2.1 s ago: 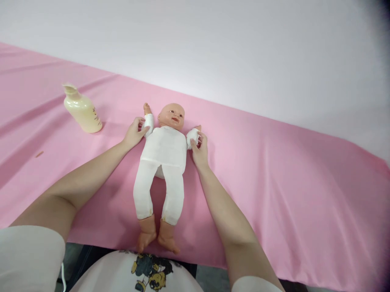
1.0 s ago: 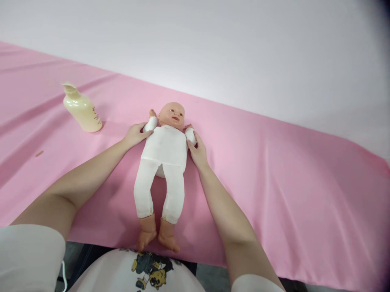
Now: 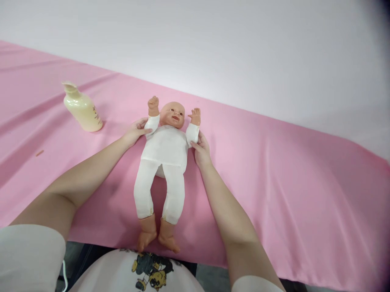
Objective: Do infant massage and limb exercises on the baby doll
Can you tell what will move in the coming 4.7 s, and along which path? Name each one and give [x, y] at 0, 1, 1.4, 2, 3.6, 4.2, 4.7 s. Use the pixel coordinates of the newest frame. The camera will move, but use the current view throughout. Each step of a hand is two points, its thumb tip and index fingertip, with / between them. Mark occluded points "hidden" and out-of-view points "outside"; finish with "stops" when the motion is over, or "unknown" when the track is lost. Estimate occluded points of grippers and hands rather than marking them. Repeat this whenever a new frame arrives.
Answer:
left hand: [153, 131]/[154, 120] [152, 129]/[148, 118] [150, 129]/[144, 119] [150, 129]/[149, 122] [151, 129]/[152, 125] [149, 130]/[152, 120] [151, 130]/[148, 119]
right hand: [190, 137]/[192, 128] [192, 138]/[197, 132] [191, 139]/[201, 130] [190, 139]/[193, 132] [193, 138]/[190, 134] [191, 138]/[193, 130] [189, 139]/[196, 129]

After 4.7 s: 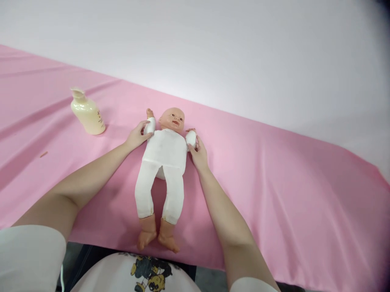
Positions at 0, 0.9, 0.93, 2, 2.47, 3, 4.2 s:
left hand: [152, 134]/[150, 123] [139, 122]/[137, 122] [139, 122]/[137, 122] [139, 126]/[141, 121] [139, 122]/[140, 122] [135, 115]/[136, 117] [157, 136]/[157, 131]
right hand: [188, 143]/[195, 134] [199, 145]/[203, 142] [199, 145]/[203, 142] [183, 174]/[172, 176] [197, 211]/[166, 198] [210, 229]/[189, 222] [190, 183]/[177, 194]

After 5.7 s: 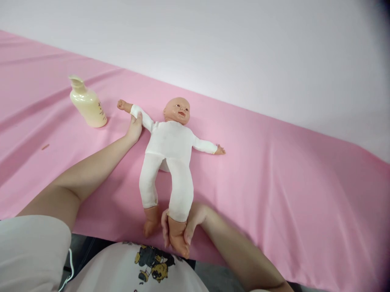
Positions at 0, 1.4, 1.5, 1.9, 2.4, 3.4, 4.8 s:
right hand: [193, 249]/[168, 231] [186, 172]/[180, 185] [188, 173]/[178, 184] [197, 188]/[175, 200] [179, 201]/[169, 206] [190, 183]/[173, 183] [202, 236]/[186, 234]

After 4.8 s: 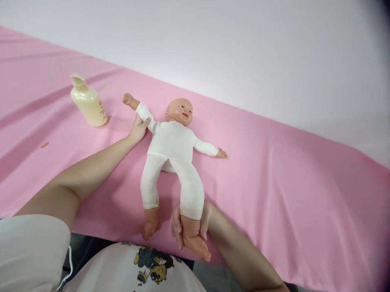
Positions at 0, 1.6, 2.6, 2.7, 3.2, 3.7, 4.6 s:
left hand: [150, 119]/[149, 108] [150, 118]/[148, 112] [161, 135]/[167, 124] [161, 135]/[170, 130] [161, 135]/[170, 129] [150, 118]/[149, 112] [159, 128]/[163, 122]
right hand: [202, 237]/[185, 235] [196, 227]/[176, 218] [197, 206]/[177, 205] [187, 199]/[172, 195] [190, 201]/[171, 198] [188, 238]/[170, 222] [197, 189]/[181, 193]

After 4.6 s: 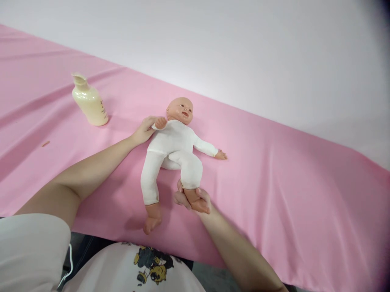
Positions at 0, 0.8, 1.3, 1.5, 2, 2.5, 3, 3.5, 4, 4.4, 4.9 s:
left hand: [159, 127]/[164, 121] [160, 128]/[163, 120] [148, 114]/[147, 110] [149, 115]/[148, 110] [163, 134]/[170, 129] [162, 135]/[172, 132] [154, 122]/[155, 115] [153, 120]/[151, 111] [161, 131]/[166, 122] [164, 135]/[170, 132] [157, 124]/[158, 114]
right hand: [198, 188]/[181, 192] [195, 193]/[174, 198] [196, 236]/[174, 234] [194, 222]/[178, 227] [201, 189]/[186, 198] [194, 179]/[183, 186] [198, 213]/[179, 218] [187, 215]/[186, 231] unknown

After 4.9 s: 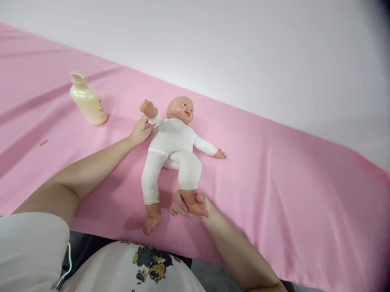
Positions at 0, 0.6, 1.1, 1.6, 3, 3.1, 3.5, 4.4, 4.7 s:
left hand: [156, 123]/[157, 113] [146, 111]/[147, 112] [163, 137]/[167, 125] [162, 140]/[170, 133] [148, 113]/[148, 113] [154, 119]/[153, 116] [164, 139]/[169, 129] [146, 110]/[146, 112] [146, 112]/[146, 113]
right hand: [198, 194]/[187, 211] [194, 227]/[178, 227] [198, 195]/[184, 206] [190, 178]/[182, 193] unknown

